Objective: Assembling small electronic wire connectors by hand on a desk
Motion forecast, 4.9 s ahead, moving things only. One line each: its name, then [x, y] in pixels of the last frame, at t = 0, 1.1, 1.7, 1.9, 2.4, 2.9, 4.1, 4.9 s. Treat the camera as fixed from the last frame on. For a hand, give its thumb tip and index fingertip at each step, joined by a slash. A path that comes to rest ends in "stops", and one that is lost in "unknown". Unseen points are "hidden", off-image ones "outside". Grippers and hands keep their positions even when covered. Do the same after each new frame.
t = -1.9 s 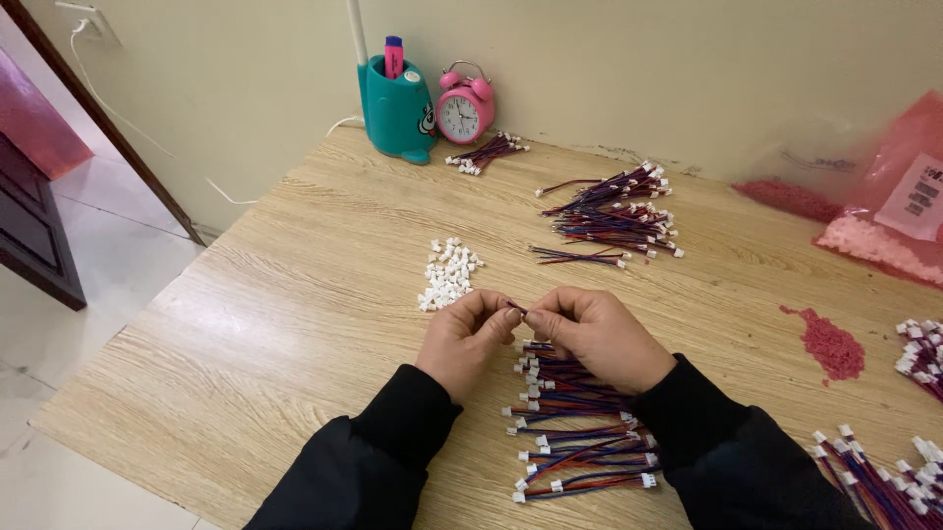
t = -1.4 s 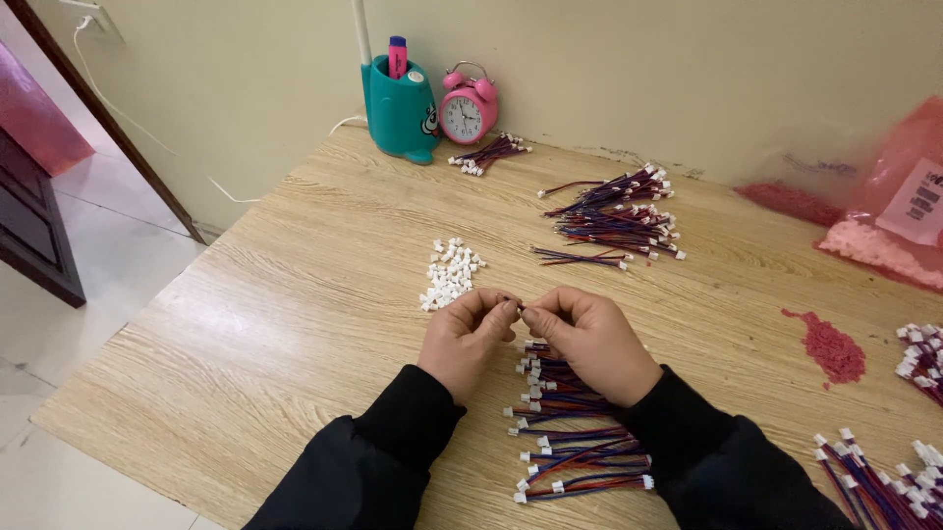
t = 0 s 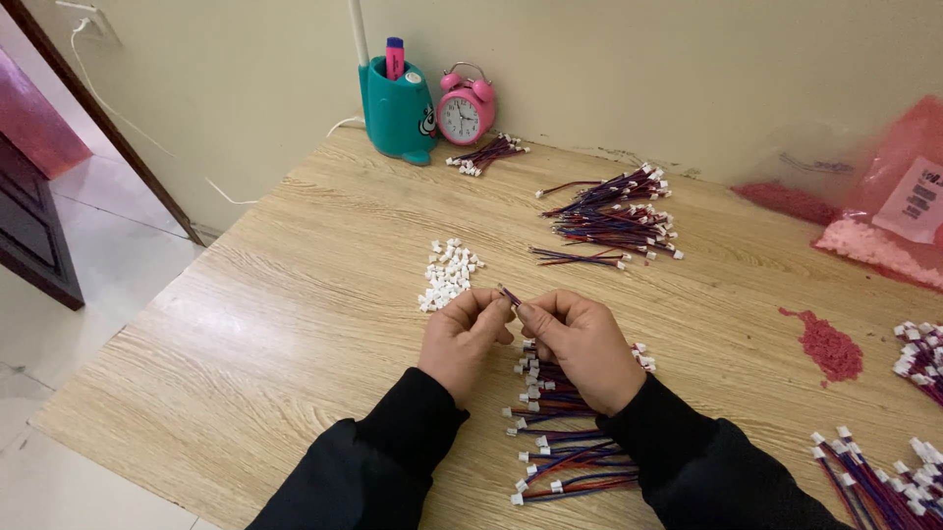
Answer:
short red and blue wire harness: [511, 297] [516, 304] [518, 311] [516, 310] [522, 315] stops
left hand: [508, 301]/[509, 301] [503, 297]/[507, 301] [503, 302]/[510, 307] [503, 303]/[510, 306] [447, 284]/[449, 276] [475, 320]/[468, 312] [488, 302]/[493, 300] [500, 324]/[504, 308]
right hand: [522, 303]/[518, 317] [525, 307]/[526, 314] [526, 313]/[521, 317] [524, 309]/[522, 314] [534, 319]/[529, 322] [531, 324]/[528, 327] stops

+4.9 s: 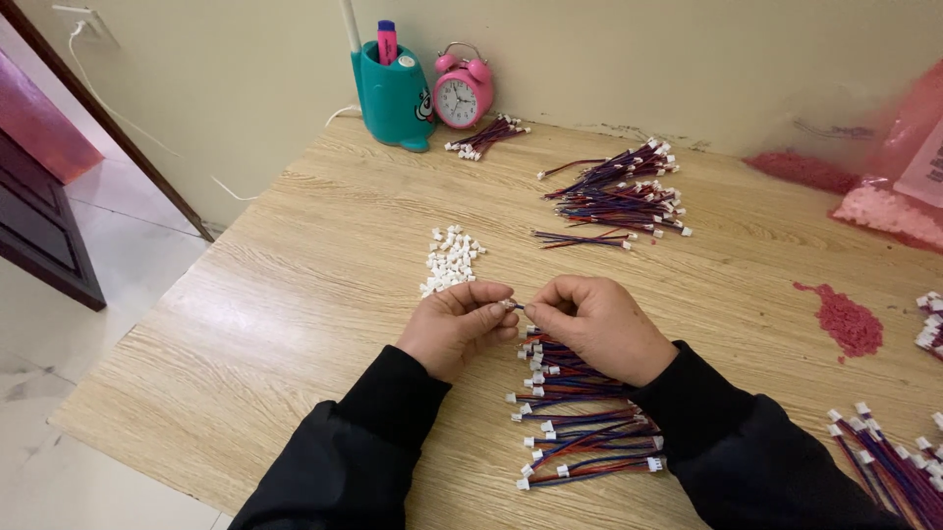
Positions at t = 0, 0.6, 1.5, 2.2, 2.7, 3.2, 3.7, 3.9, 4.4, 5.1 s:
short red and blue wire harness: [523, 308] [525, 308] [527, 308] [526, 310] [525, 311] [522, 301] [521, 302] [523, 302] [519, 302] [584, 328]
small white connector housing: [508, 305] [510, 306] [514, 306] [514, 309] [517, 309] [513, 301] [507, 303] [509, 302] [509, 304] [535, 322]
left hand: [503, 310]/[507, 294] [505, 312]/[509, 297] [509, 313]/[511, 298] [506, 313]/[510, 299] [511, 317]/[515, 301] [505, 306]/[509, 291] [503, 305]/[507, 292] [505, 306]/[509, 294] [506, 306]/[510, 294] [531, 330]/[533, 315]
right hand: [530, 310]/[531, 316] [534, 309]/[534, 317] [534, 313]/[540, 320] [533, 315]/[540, 320] [527, 311]/[534, 317] [528, 299]/[520, 299] [528, 303]/[534, 308] [531, 304]/[540, 308] [527, 299]/[536, 313] [643, 247]/[641, 237]

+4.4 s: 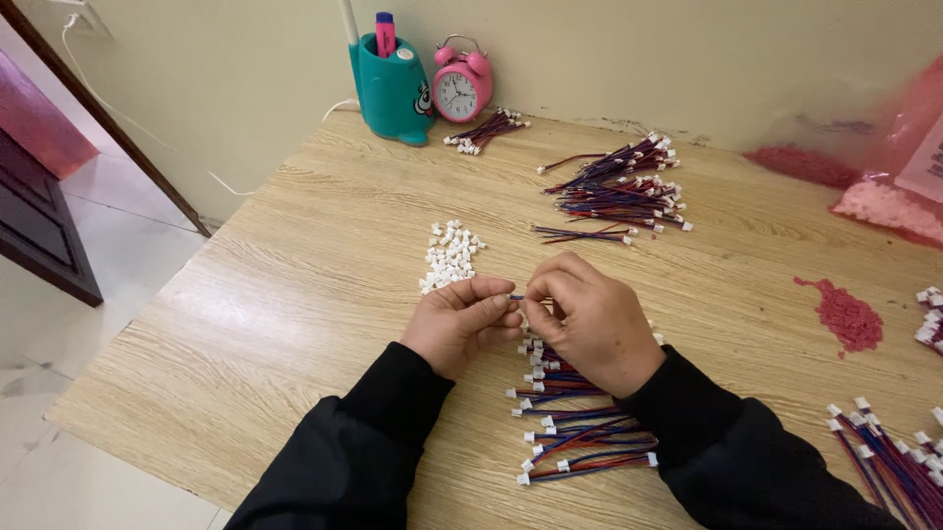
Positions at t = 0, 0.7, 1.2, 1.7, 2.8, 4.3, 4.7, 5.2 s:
short red and blue wire harness: [520, 297] [585, 323] [569, 314] [569, 314] hidden hidden hidden hidden
small white connector housing: [510, 299] [536, 317] [531, 319] [531, 319] hidden hidden hidden hidden
short red and blue wire harness: [579, 234] [579, 234] [582, 229] [525, 282] [520, 308] [515, 297] stops
left hand: [506, 301]/[510, 289] [531, 325]/[533, 310] [521, 309]/[528, 299] [529, 305]/[514, 257] [514, 310]/[519, 307] [508, 292]/[513, 293] [505, 288]/[513, 292] [516, 300]/[519, 300]
right hand: [529, 294]/[537, 308] [644, 243]/[642, 233] [616, 243]/[627, 248] [560, 279]/[556, 261] [531, 303]/[529, 308] [532, 298]/[525, 302] [534, 296]/[532, 302] [537, 293]/[533, 299]

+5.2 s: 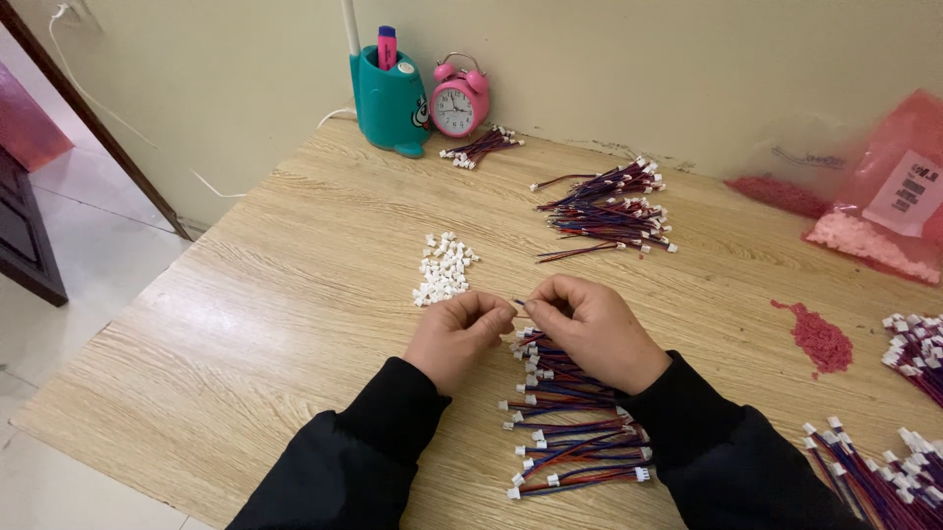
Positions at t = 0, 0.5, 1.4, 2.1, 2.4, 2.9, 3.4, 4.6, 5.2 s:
left hand: [510, 311]/[512, 311] [502, 303]/[506, 303] [498, 303]/[504, 303] [497, 302]/[502, 307] [499, 303]/[504, 309] [502, 305]/[502, 308] [452, 312]/[457, 298] [491, 303]/[502, 296] [493, 304]/[502, 300]

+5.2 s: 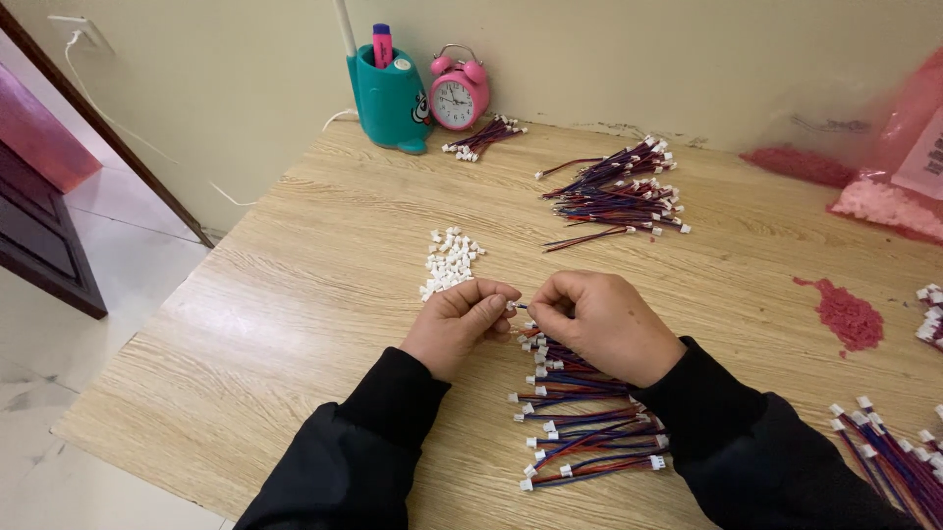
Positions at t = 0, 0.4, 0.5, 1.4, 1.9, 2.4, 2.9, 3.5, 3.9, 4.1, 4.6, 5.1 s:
right hand: [533, 311]/[540, 315] [533, 312]/[542, 316] [532, 315]/[540, 319] [529, 306]/[532, 309] [526, 309]/[531, 316] [525, 309]/[526, 317] [521, 310]/[522, 315] [520, 309]/[524, 313] [527, 317]/[529, 320] [527, 315]/[528, 317] stops

